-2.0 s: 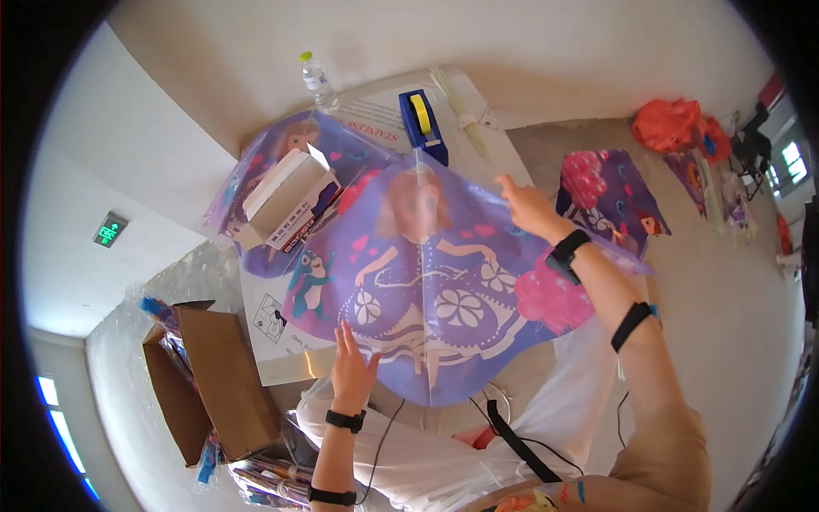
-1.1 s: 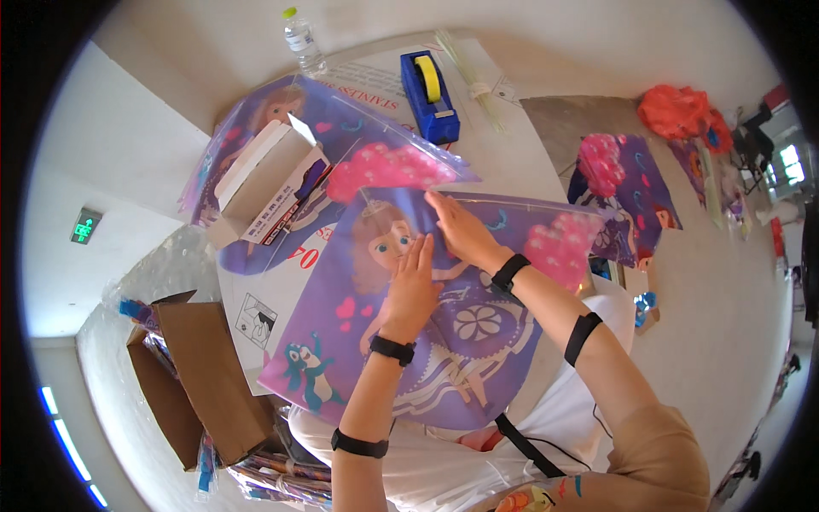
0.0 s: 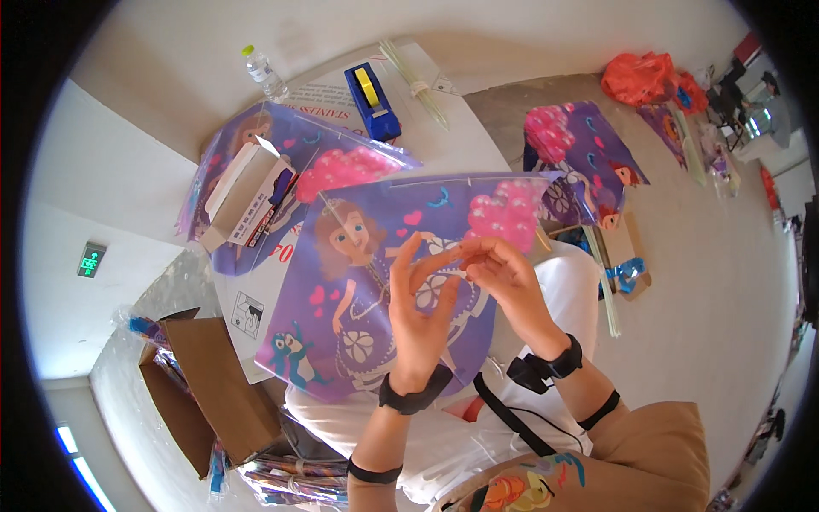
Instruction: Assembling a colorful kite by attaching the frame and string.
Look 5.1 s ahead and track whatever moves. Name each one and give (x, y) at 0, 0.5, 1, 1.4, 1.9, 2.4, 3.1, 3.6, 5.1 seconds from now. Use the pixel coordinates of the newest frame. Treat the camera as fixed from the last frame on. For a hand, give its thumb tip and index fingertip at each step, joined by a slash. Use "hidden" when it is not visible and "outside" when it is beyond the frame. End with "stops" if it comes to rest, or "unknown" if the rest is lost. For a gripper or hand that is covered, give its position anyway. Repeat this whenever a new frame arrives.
small clear tape scrap: (461, 259) (480, 299) (492, 388) (490, 401) (478, 407) (457, 376) (451, 379) (387, 424) hidden
left hand: (449, 280)/(418, 236) (471, 322)/(433, 286) (477, 396)/(474, 388) (478, 402)/(478, 396) (470, 394)/(476, 397) (447, 378)/(449, 371) (447, 386)/(450, 376) (380, 424)/(390, 418) (341, 504)/(342, 506)
right hand: (469, 268)/(467, 239) (492, 307)/(485, 299) (507, 376)/(497, 385) (503, 394)/(496, 408) (500, 408)/(494, 412) (465, 391)/(478, 335) (461, 377)/(458, 371) (424, 435)/(389, 423) (483, 358)/(467, 338)

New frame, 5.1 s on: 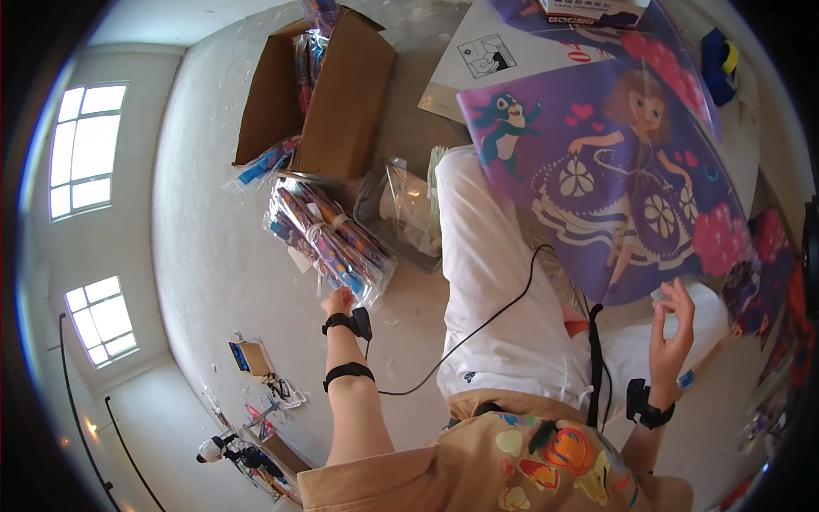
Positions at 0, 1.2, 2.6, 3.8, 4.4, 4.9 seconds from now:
purple princess kite sheet: (630, 183) (630, 183) (630, 183) (623, 167) (648, 168) (649, 167)
clear tape strip: hidden hidden hidden (714, 90) (747, 218) (745, 209)
left hand: (345, 283)/(343, 285) (352, 297)/(347, 294) (638, 188)/(646, 170) (651, 195)/(664, 154) (700, 211)/(715, 191) (703, 219)/(724, 191)
right hand: (663, 304)/(677, 279) (663, 308)/(679, 283) (726, 80)/(724, 83) (715, 86)/(711, 89) (751, 218)/(751, 222) (745, 213)/(751, 217)

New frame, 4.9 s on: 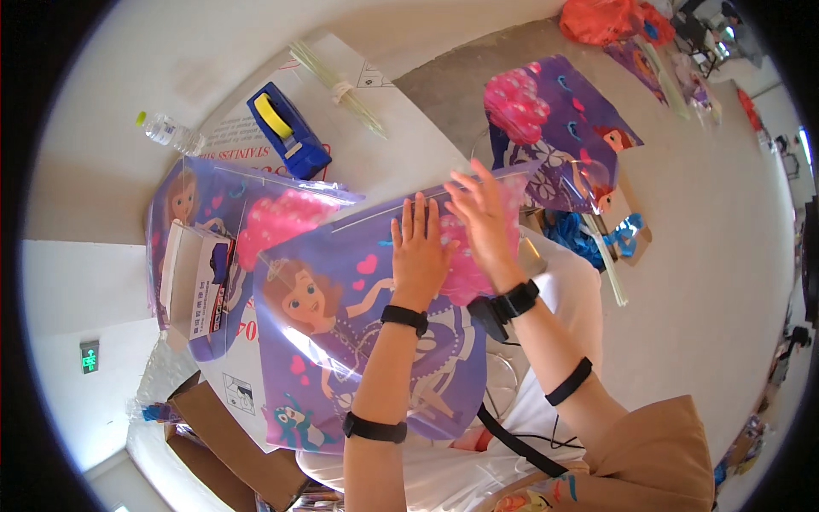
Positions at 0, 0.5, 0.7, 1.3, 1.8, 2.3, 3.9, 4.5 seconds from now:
clear tape strip: (456, 182) (479, 177) (464, 179) (445, 206) (439, 206) (441, 204) hidden hidden
left hand: (452, 244)/(428, 201) (459, 233)/(434, 191) (454, 236)/(431, 197) (443, 244)/(421, 203) (447, 243)/(419, 199) (447, 242)/(433, 197) (457, 243)/(454, 206) (373, 266)/(368, 257)
right hand: (458, 192)/(473, 164) (482, 181)/(505, 157) (463, 187)/(475, 165) (446, 203)/(458, 196) (443, 203)/(460, 202) (447, 200)/(458, 196) (414, 160)/(414, 148) (300, 126)/(308, 128)

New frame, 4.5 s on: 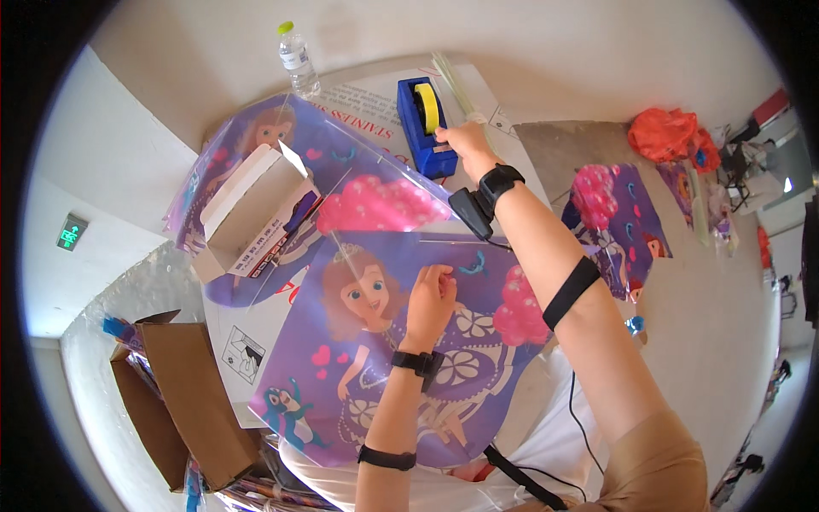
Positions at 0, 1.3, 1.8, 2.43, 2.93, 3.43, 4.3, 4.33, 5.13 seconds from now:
purple princess kite sheet: (403, 346) (410, 339) (416, 331) (410, 324) (409, 323) (412, 323) (419, 330) (416, 331) (405, 349)
clear tape strip: hidden (456, 177) (502, 267) (476, 241) (477, 242) hidden hidden hidden hidden
left hand: (450, 281)/(448, 272) (453, 287)/(450, 268) (465, 264)/(471, 240) (454, 265)/(467, 228) (459, 263)/(476, 237) (461, 268)/(473, 236) (482, 270)/(489, 242) (480, 270)/(486, 242) (333, 456)/(308, 438)
right hand: (433, 130)/(436, 135) (456, 175)/(457, 180) (508, 261)/(515, 246) (490, 245)/(496, 245) (493, 238)/(487, 239) (513, 317)/(513, 317) (534, 273)/(533, 248) (540, 274)/(540, 250) unknown

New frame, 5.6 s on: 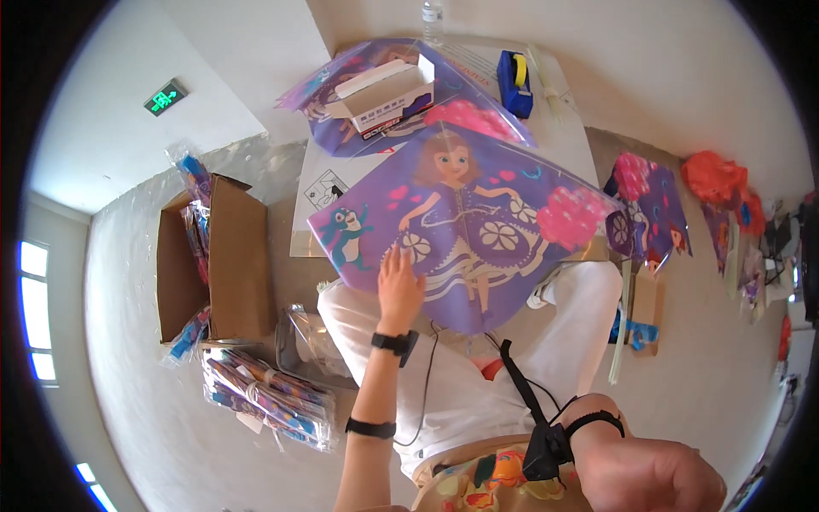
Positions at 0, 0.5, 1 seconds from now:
purple princess kite sheet: (461, 224) (479, 218) (472, 211)
left hand: (419, 275)/(405, 248) (485, 258)/(475, 230) (446, 221)/(439, 206)
right hand: outside outside (500, 168)/(509, 156)

